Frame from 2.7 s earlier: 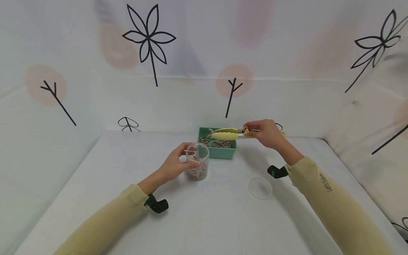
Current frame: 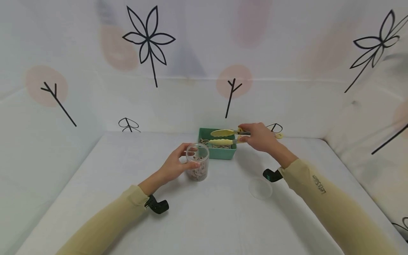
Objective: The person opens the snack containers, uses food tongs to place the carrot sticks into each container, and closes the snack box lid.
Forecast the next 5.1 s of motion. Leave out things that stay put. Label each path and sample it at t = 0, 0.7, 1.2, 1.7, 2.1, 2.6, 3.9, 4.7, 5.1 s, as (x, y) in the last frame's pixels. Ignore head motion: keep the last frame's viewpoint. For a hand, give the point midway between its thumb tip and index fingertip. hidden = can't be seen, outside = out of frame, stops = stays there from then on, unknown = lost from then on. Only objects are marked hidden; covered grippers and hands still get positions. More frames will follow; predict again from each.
yellow-tipped food tongs: (237, 137) (229, 136) (227, 138) (227, 140) (229, 139) (235, 133) (230, 132) (227, 142) (227, 142)
right hand: (245, 134) (234, 135) (230, 136) (229, 139) (233, 137) (244, 130) (238, 129) (233, 138) (233, 139)

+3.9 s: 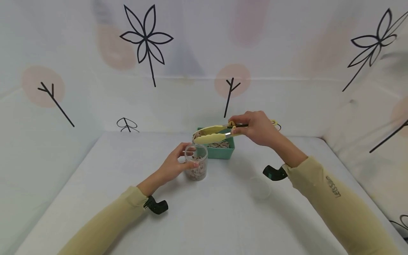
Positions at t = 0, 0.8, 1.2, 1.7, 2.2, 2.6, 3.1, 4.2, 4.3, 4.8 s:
yellow-tipped food tongs: (228, 131) (226, 141) (226, 141) (229, 135) (242, 131) (236, 132) (227, 137) stops
right hand: (237, 128) (231, 137) (232, 138) (237, 131) (247, 129) (240, 133) (231, 137) stops

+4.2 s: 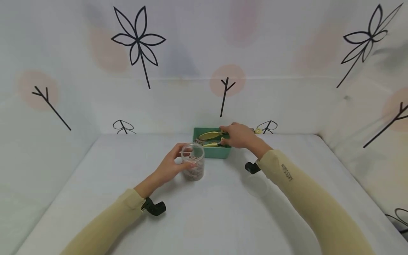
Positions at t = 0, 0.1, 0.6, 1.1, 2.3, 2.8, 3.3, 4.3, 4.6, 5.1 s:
yellow-tipped food tongs: (224, 137) (224, 138) (222, 138) (224, 135) (230, 129) (225, 143) (226, 142) (234, 133) (231, 137) (224, 139)
right hand: (226, 135) (226, 135) (225, 136) (230, 131) (240, 125) (232, 140) (233, 140) (236, 133) (235, 138) (229, 139)

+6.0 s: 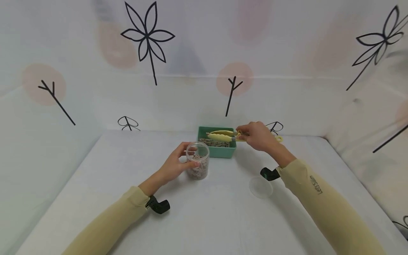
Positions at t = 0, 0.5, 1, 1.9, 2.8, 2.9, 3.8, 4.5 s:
yellow-tipped food tongs: (235, 136) (238, 134) (239, 133) (227, 141) (227, 137) (230, 134) (229, 137) (227, 138)
right hand: (243, 134) (246, 133) (247, 132) (233, 140) (234, 135) (237, 132) (231, 135) (229, 137)

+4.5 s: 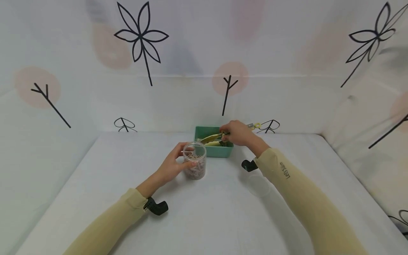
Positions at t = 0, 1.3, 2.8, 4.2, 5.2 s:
yellow-tipped food tongs: (224, 137) (231, 132) (223, 135) (237, 129) (225, 135)
right hand: (226, 136) (237, 129) (226, 135) (240, 127) (227, 134)

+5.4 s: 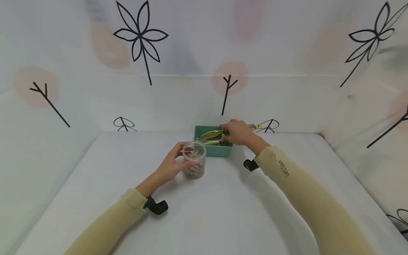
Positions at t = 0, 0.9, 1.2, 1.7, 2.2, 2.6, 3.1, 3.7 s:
yellow-tipped food tongs: (224, 135) (223, 135) (222, 136) (221, 136) (223, 131) (231, 130) (232, 126) (223, 136)
right hand: (226, 134) (225, 133) (224, 134) (224, 136) (229, 128) (237, 127) (238, 123) (225, 137)

